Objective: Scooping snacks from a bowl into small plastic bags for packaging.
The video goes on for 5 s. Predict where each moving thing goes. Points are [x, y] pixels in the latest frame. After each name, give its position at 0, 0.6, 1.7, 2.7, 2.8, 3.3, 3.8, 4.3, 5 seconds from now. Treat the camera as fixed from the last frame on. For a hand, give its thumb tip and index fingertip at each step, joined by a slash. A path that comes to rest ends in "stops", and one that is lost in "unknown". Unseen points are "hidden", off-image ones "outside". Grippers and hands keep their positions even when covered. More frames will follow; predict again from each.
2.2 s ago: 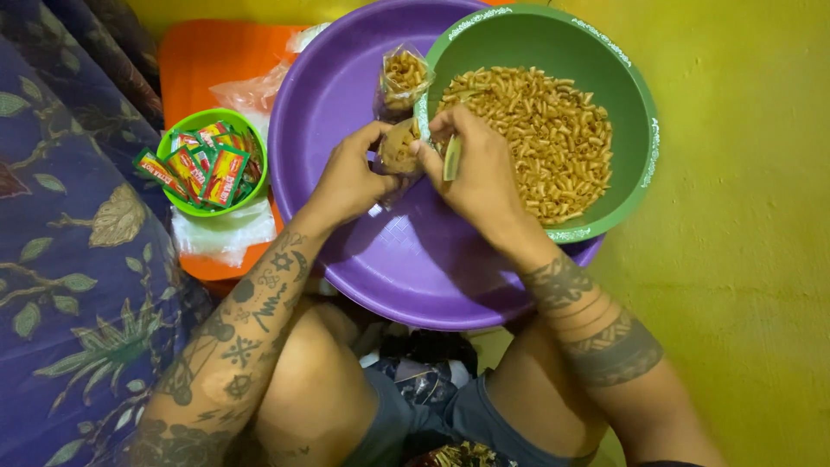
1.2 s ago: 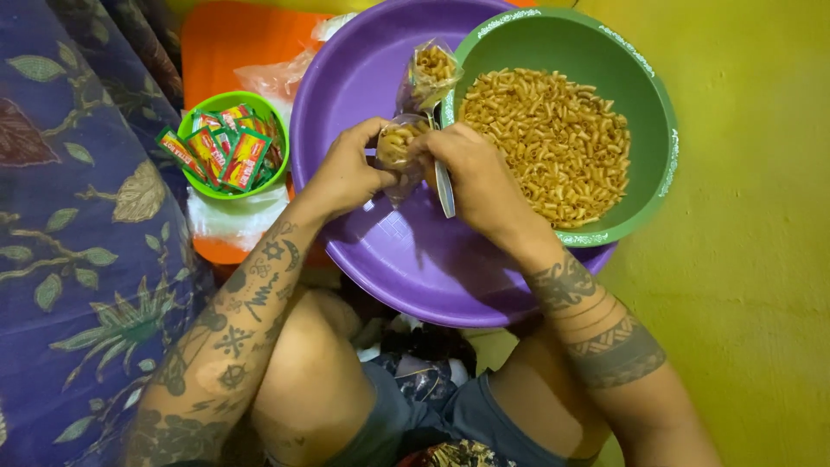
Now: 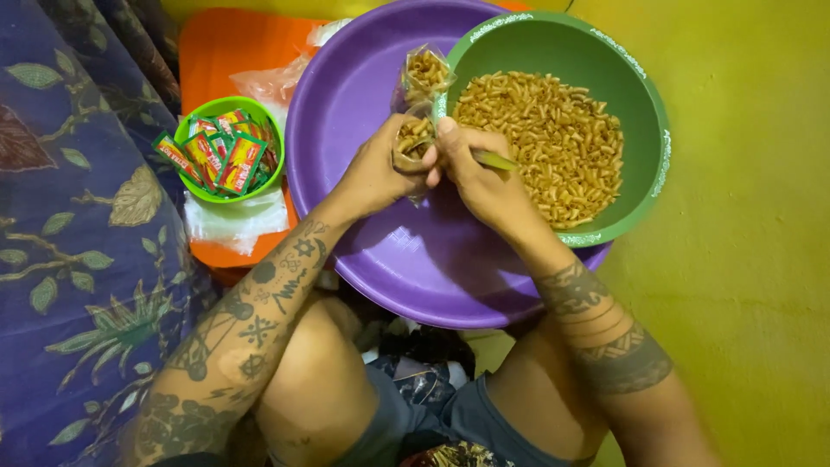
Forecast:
metal spoon: [469, 154] [479, 161] [547, 112] [560, 110] [562, 105] [505, 118] [480, 132] [587, 96] [562, 132]
plastic bag full of snacks: [414, 148] [418, 152] [418, 142] [420, 143] [419, 142] [430, 151] [430, 151] [431, 151] [410, 146]
left hand: [442, 188]/[430, 130] [441, 185]/[432, 130] [435, 173]/[425, 123] [431, 191]/[413, 101] [442, 156]/[407, 93] [405, 87]/[436, 96] [428, 94]/[449, 96] [420, 98]/[443, 94] [550, 198]/[537, 178]
right hand: [433, 120]/[422, 172] [439, 123]/[424, 169] [563, 90]/[533, 101] [567, 90]/[535, 111] [569, 82]/[537, 103] [504, 95]/[477, 115] [459, 123]/[448, 121] [596, 75]/[567, 90] [553, 117]/[539, 145]

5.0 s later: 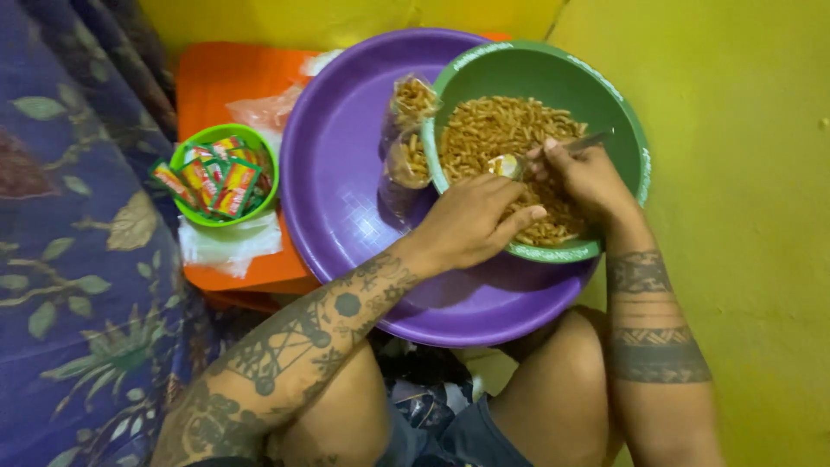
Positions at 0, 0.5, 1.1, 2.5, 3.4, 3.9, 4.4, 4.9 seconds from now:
metal spoon: [547, 152] [566, 130] [497, 144] [505, 138] [551, 131] [509, 182] [516, 177] [506, 185]
plastic bag full of snacks: [405, 171] [405, 171] [432, 148] [404, 174] stops
clear plastic bag: [262, 113] [262, 113] [262, 113] [262, 110] [349, 133] [483, 140] [485, 132] [446, 138]
left hand: [537, 214]/[525, 196] [498, 157]/[502, 152] [414, 114]/[444, 114] [292, 116]/[276, 121] [291, 107]/[329, 135] [444, 176]/[463, 162] [482, 173]/[477, 174] [423, 161]/[416, 129]
right hand: [538, 138]/[526, 164] [567, 111]/[541, 133] [482, 133]/[468, 140] [505, 128]/[493, 131] [537, 113]/[519, 116] [456, 203]/[482, 169] [493, 168]/[491, 164] [459, 174]/[471, 174]

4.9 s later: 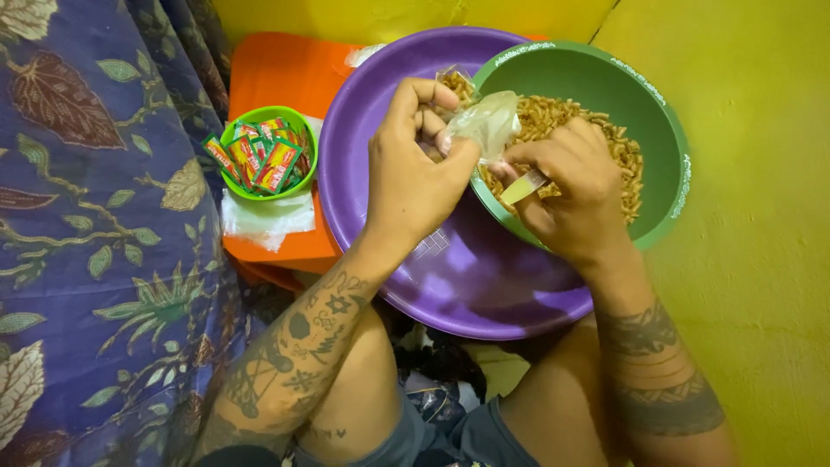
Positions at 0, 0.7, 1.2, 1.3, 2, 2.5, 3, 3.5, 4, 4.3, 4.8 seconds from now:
metal spoon: [541, 176] [539, 175] [551, 179] [551, 171] [560, 161] [594, 145] [574, 151] [586, 145] [567, 143] [530, 160] [496, 185]
clear plastic bag: [485, 125] [489, 170] [498, 175] [516, 176] [506, 177] [464, 229] [451, 223] [466, 216] [466, 196] stops
left hand: [460, 146]/[456, 114] [454, 162]/[489, 166] [463, 160]/[483, 154] [484, 164]/[503, 153] [460, 173]/[488, 166] [435, 210]/[451, 225] [425, 203]/[435, 208] [437, 202]/[456, 195] [450, 202]/[465, 170] [461, 205]/[470, 168] [464, 178]/[480, 129]
right hand: [494, 163]/[506, 164] [507, 165]/[512, 164] [504, 182]/[516, 168] [493, 180]/[513, 163] [534, 143]/[524, 152] [608, 114]/[582, 133] [575, 138]/[569, 158] [605, 119]/[578, 140] [574, 116]/[550, 147] [534, 137]/[514, 168] [475, 187]/[470, 196]

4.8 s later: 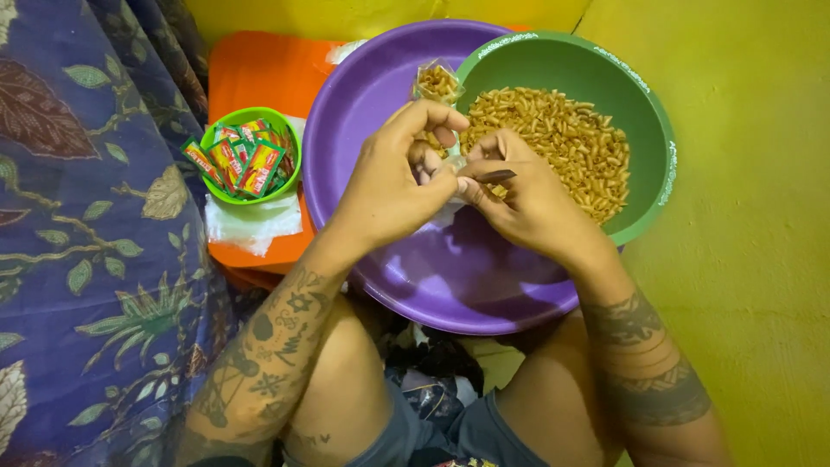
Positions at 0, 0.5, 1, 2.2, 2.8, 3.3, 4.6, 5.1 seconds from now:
metal spoon: [482, 179] [532, 147] [552, 137] [547, 147] [580, 133] [576, 136] [574, 124] [478, 188]
clear plastic bag: [450, 188] [457, 169] [465, 170] [457, 173] [461, 172] [447, 176] [458, 185] [446, 200]
left hand: [449, 173]/[463, 122] [471, 195]/[451, 128] [456, 214]/[467, 190] [455, 215]/[468, 190] [453, 218]/[464, 199] [449, 230]/[458, 208] [467, 229]/[461, 237] [465, 247]/[461, 231]
right hand: [461, 181]/[457, 190] [496, 158]/[488, 175] [519, 133]/[501, 141] [513, 149]/[497, 145] [548, 129]/[528, 125] [592, 118]/[570, 129] [588, 96]/[565, 109] [461, 196]/[451, 198]

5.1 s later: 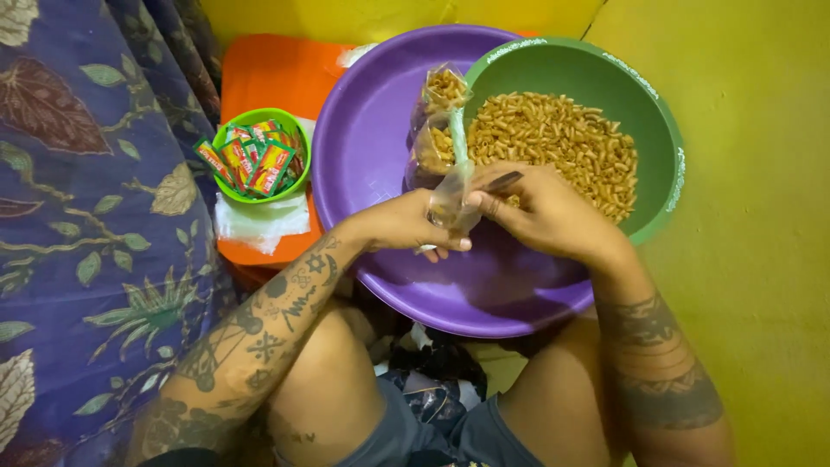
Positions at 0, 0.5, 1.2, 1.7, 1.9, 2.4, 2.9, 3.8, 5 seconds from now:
metal spoon: [485, 191] [496, 182] [517, 177] [519, 176] [506, 187] [521, 175] [508, 186] [498, 198] [552, 149]
clear plastic bag: [453, 202] [461, 202] [467, 210] [470, 212] [470, 212] [462, 211] [468, 209] [465, 215] [460, 227]
left hand: [471, 250]/[467, 234] [471, 249]/[470, 231] [465, 245]/[474, 224] [467, 253]/[466, 234] [470, 251]/[476, 231] [465, 253]/[466, 239] [469, 254]/[474, 232] [464, 245]/[468, 232] [437, 257]/[434, 253]
right hand: [468, 198]/[458, 200] [485, 193]/[473, 195] [498, 188]/[481, 179] [494, 191]/[482, 185] [487, 202]/[468, 197] [492, 189]/[478, 182] [480, 201]/[476, 208] [466, 213]/[460, 215] [551, 142]/[543, 150]

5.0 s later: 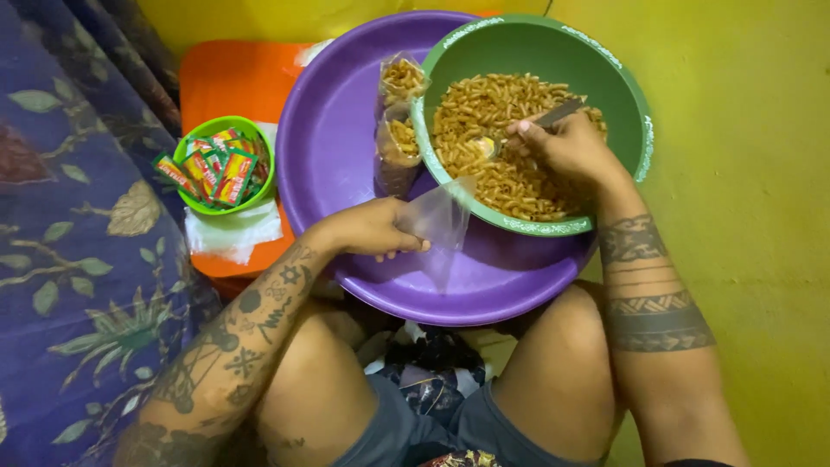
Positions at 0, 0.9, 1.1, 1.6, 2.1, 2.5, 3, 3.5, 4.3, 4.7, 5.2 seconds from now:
metal spoon: [521, 130] [548, 105] [540, 111] [493, 135] [468, 158] [479, 149] [485, 156] [486, 162] [475, 173] [494, 158] [507, 160]
clear plastic bag: [437, 218] [436, 197] [435, 198] [444, 193] [437, 181] [429, 155] [439, 173] [439, 180] [437, 186] [443, 179] [443, 183]
left hand: [416, 250]/[414, 246] [433, 231]/[417, 244] [435, 232]/[415, 245] [434, 233]/[426, 235] [442, 227]/[439, 216] [446, 204]/[439, 197] [454, 211]/[452, 163] [454, 223]/[455, 200] [455, 219]/[455, 204] [453, 226]/[453, 209] [450, 236]/[454, 204]
right hand: [520, 124]/[513, 132] [542, 87]/[526, 110] [535, 92]/[518, 116] [479, 131]/[476, 157] [454, 168]/[460, 169] [448, 158]/[449, 143] [458, 168]/[442, 166] [450, 176]/[438, 174] [448, 189]/[430, 182] [463, 173]/[447, 169] [466, 168]/[450, 161]

